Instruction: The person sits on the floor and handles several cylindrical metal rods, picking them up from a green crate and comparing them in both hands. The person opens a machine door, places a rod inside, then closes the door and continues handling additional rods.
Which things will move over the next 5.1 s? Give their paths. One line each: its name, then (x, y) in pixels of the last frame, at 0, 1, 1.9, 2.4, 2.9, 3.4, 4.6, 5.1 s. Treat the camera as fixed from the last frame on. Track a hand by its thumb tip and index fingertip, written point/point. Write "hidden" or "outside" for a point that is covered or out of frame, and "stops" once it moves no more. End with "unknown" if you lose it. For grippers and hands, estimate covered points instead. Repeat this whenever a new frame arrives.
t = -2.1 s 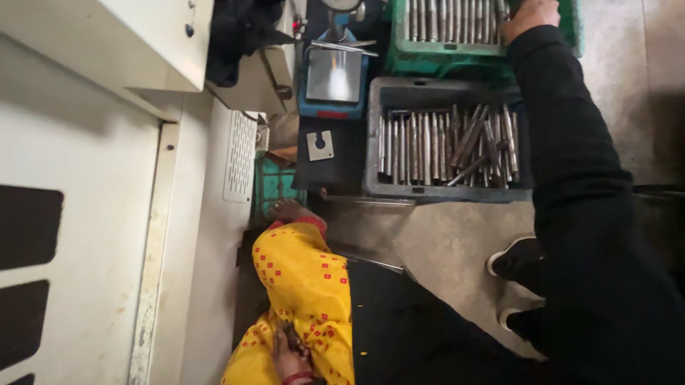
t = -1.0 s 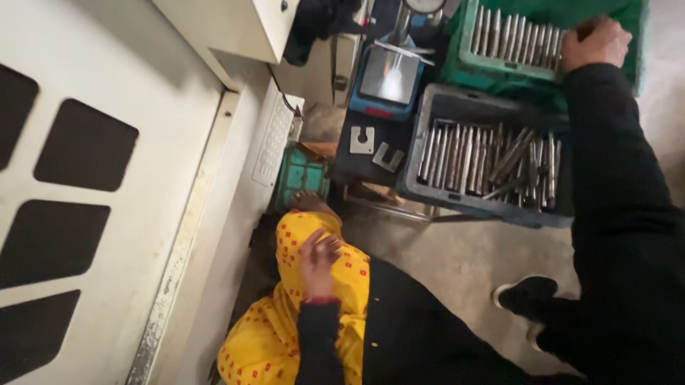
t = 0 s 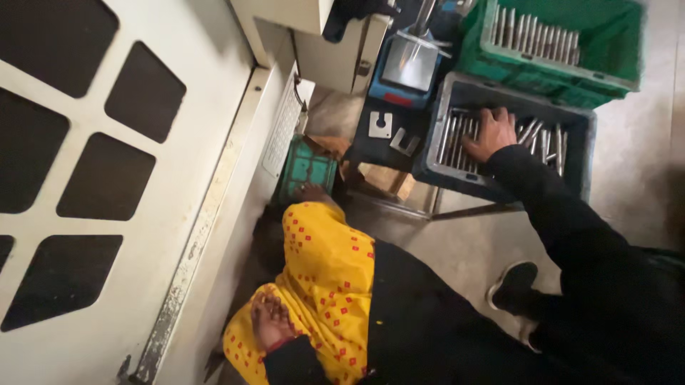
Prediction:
cylindrical steel rod: hidden (486, 145) (473, 136) (490, 119) (439, 160) (398, 197) (299, 312) (336, 257)
cylindrical steel rod: hidden hidden (481, 139) (496, 125) (445, 166) (400, 207) (307, 310) (342, 258)
left hand: (260, 303)/(261, 294) (259, 293)/(260, 283) (258, 282)/(258, 273) (254, 273)/(254, 263) (256, 273)/(256, 263) (260, 277)/(261, 267) outside/(175, 367) outside
right hand: (464, 137)/(480, 116) (489, 133)/(483, 133) (477, 125)/(476, 125) (493, 110)/(495, 105) (432, 163)/(432, 148) (409, 185)/(399, 183) (301, 318)/(292, 314) (337, 235)/(331, 245)

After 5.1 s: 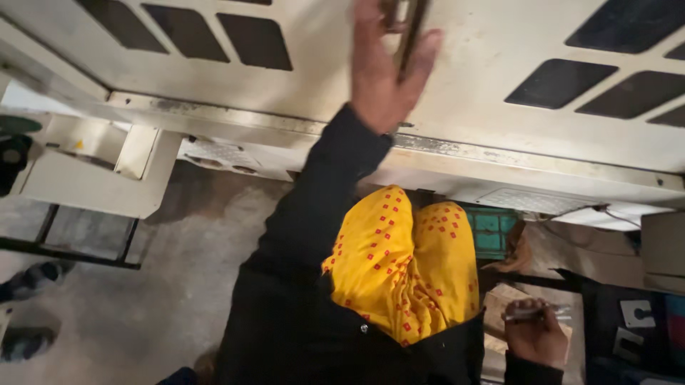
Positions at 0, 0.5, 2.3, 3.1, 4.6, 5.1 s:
cylindrical steel rod: (527, 311) (526, 315) (421, 288) (425, 284) (392, 266) (393, 248)
cylindrical steel rod: (529, 318) (528, 322) (428, 287) (434, 285) (479, 105) (445, 93)
left hand: (436, 38)/outside (434, 42)/(431, 21) (445, 80)/(444, 55) (409, 229)/(427, 232) (390, 236)/(407, 242) (362, 227)/(397, 221)
right hand: (551, 307)/(541, 305) (549, 303)/(539, 308) (428, 289)/(428, 282) (439, 272)/(419, 260) (474, 87)/(456, 80) (451, 68)/(436, 76)

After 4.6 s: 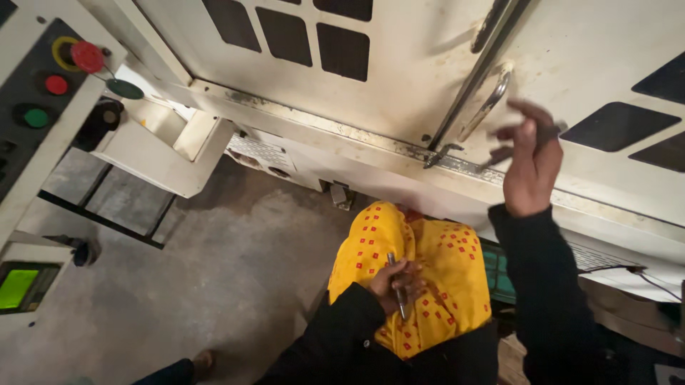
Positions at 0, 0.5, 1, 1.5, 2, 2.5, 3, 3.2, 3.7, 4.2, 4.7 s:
cylindrical steel rod: (397, 286) (401, 268) (401, 269) (393, 267) (394, 265) (393, 264) (409, 106) (487, 36) (488, 41) (485, 43) (474, 41)
cylindrical steel rod: (527, 143) (493, 126) (491, 127) (493, 129) (491, 127) (488, 128) (504, 123) (499, 122) (500, 120) (497, 123) (497, 126)
cream sliding machine door with windows and straight handle: (353, 64) (353, 64) (353, 64) (353, 64) (353, 64) (353, 64) (353, 64) (353, 64) (353, 64) (353, 64) (366, 53)
left hand: (402, 256)/(417, 266) (376, 241)/(411, 243) (388, 242)/(413, 246) (395, 248)/(407, 246) (394, 249)/(407, 244) (394, 247)/(406, 244) (428, 105)/(436, 86) (514, 39)/(518, 20) (516, 47)/(520, 22) (511, 50)/(512, 10) (504, 45)/(512, 42)
right hand: (527, 125)/(508, 116) (506, 104)/(487, 110) (499, 105)/(484, 111) (502, 108)/(488, 112) (499, 107)/(483, 112) (496, 107)/(482, 112) (495, 114)/(480, 120) (492, 115)/(478, 122) (491, 115)/(475, 120) (488, 117)/(474, 121) (486, 121)/(470, 127)

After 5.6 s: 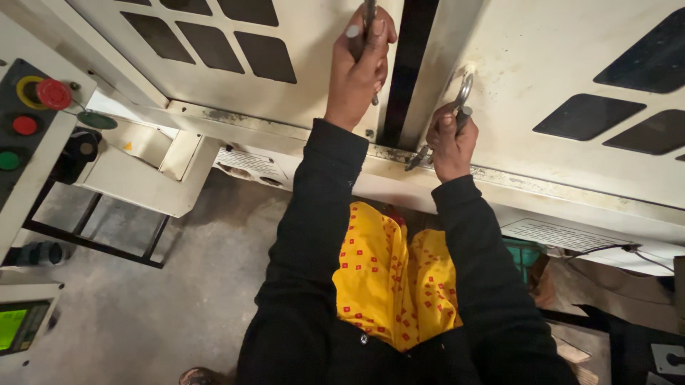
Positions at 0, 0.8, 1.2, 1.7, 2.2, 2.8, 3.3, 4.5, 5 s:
cylindrical steel rod: (354, 41) (339, 40) (340, 38) (347, 45) (346, 44) (347, 50) (349, 52) (355, 54) (359, 52)
cream sliding machine door with windows and straight handle: (284, 62) (271, 64) (269, 69) (273, 74) (273, 74) (273, 68) (278, 67) (271, 74) (274, 73)
left hand: (381, 23)/(388, 41) (362, 22)/(373, 38) (361, 21)/(375, 32) (368, 31)/(378, 31) (371, 33)/(376, 41) (369, 33)/(381, 29) (372, 33)/(384, 29) (377, 39)/(384, 22) (382, 40)/(387, 23)

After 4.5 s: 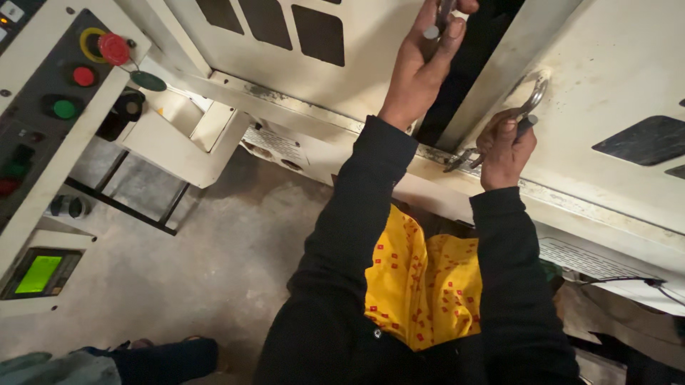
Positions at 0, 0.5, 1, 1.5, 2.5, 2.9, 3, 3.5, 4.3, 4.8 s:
left hand: (460, 27)/(468, 10) (463, 29)/(468, 12) (464, 31)/(460, 32) (463, 32)/(461, 35) (463, 34)/(465, 17) (461, 34)/(461, 24) (462, 32)/(460, 31) (460, 36)/(460, 17) (456, 30)/(454, 29) (451, 29)/(454, 7)

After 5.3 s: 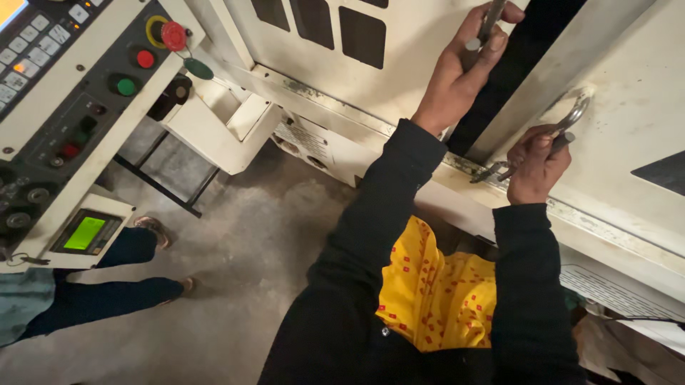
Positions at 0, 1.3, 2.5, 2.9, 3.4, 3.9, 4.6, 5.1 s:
cylindrical steel rod: (471, 52) (467, 50) (469, 48) (463, 46) (460, 48) (456, 49) (462, 49) (464, 51)
cream sliding machine door with windows and straight handle: (371, 56) (369, 57) (399, 46) (387, 49) (377, 51) (374, 51) (386, 38) (384, 37)
left hand: (503, 41)/(515, 24) (499, 37)/(510, 17) (503, 35)/(501, 47) (494, 38)/(496, 39) (492, 36)/(496, 36) (487, 38)/(491, 36) (496, 33)/(506, 19) (498, 35)/(508, 20)

